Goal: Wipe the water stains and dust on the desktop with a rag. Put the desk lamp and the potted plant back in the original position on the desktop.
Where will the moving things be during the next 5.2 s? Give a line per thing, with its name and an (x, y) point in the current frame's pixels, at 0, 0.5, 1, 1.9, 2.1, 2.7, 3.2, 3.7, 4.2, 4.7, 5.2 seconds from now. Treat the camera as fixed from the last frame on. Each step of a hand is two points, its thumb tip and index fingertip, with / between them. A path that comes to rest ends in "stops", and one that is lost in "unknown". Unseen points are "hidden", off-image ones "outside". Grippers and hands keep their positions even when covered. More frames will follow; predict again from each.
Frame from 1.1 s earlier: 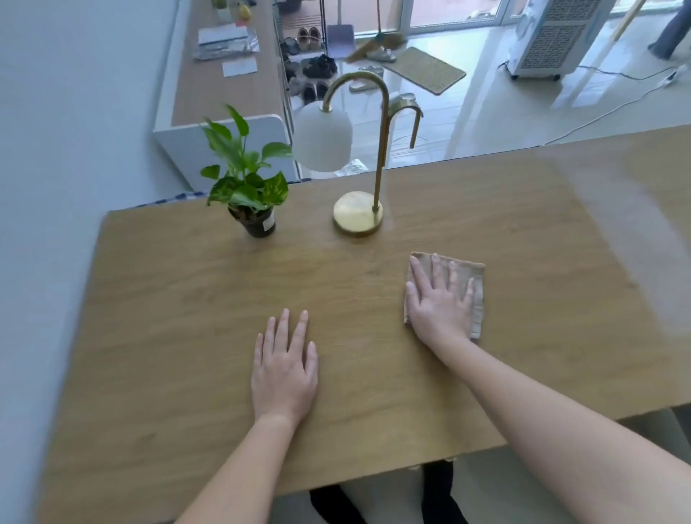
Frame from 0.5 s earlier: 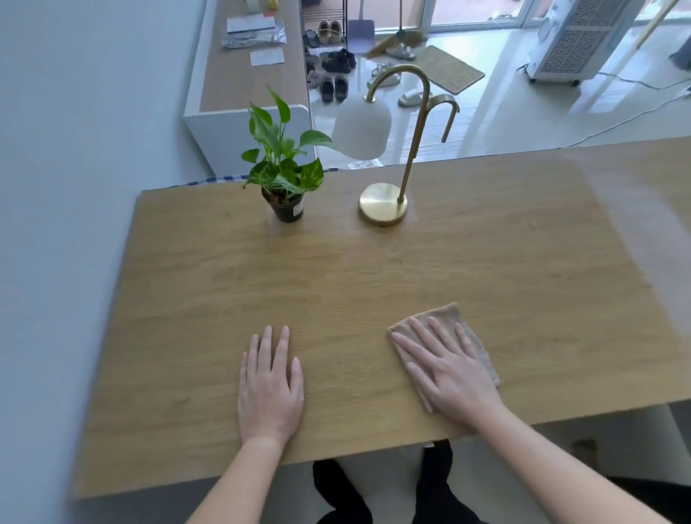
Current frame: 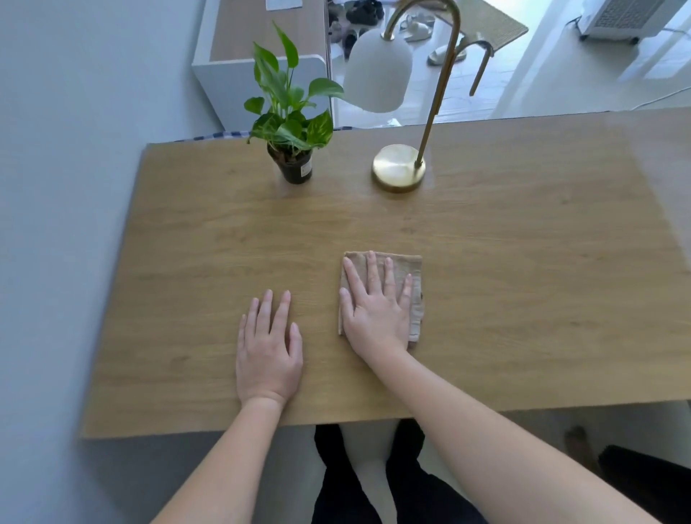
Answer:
beige folded rag: (381, 297) (356, 352) (349, 355) (357, 355) stops
brass desk lamp with white shade: (416, 97) (416, 97) (416, 97) (422, 97) (422, 97) (430, 167) (439, 211) (443, 213) (428, 213) stops
left hand: (292, 326)/(282, 296) (288, 328)/(282, 297) (282, 318)/(271, 288) (396, 25)/outside (399, 19)/(392, 21) (411, 96)/(407, 95) (421, 151)/(415, 145) (432, 155)/(419, 148) (208, 164)/(239, 165) (206, 134)/(242, 142) (232, 131)/(261, 136)
right hand: (346, 289)/(351, 258) (316, 359)/(316, 321) (331, 345)/(324, 303) (419, 143)/(421, 143) (423, 139)/(423, 154) (433, 199)/(436, 217) (439, 237)/(441, 256) (438, 240)/(441, 255) (392, 249)/(393, 269) (325, 151)/(316, 151) (321, 154)/(311, 149)

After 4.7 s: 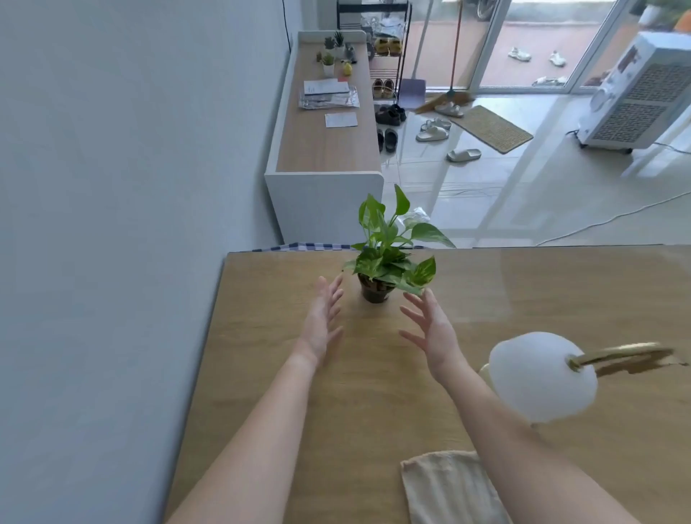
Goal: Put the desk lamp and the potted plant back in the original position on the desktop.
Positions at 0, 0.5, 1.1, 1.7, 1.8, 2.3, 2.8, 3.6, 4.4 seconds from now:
beige folded rag: (453, 497) (453, 497) (453, 497) (453, 497) (453, 497) (453, 497) (453, 497) outside outside
small potted green plant: (388, 254) (388, 254) (389, 273) (399, 327) (399, 335) (403, 364) (403, 371) stops
left hand: (321, 275)/(342, 274) (342, 270)/(358, 267) (337, 297)/(357, 288) (350, 363)/(362, 343) (350, 374)/(362, 352) (364, 409)/(373, 390) (386, 446)/(381, 437) (448, 512)/(446, 513) outside
right hand: (426, 290)/(411, 285) (413, 286)/(401, 278) (428, 303)/(406, 297) (443, 357)/(416, 351) (443, 367)/(417, 360) (441, 397)/(419, 392) (475, 455)/(465, 437) (515, 503)/(525, 512) outside

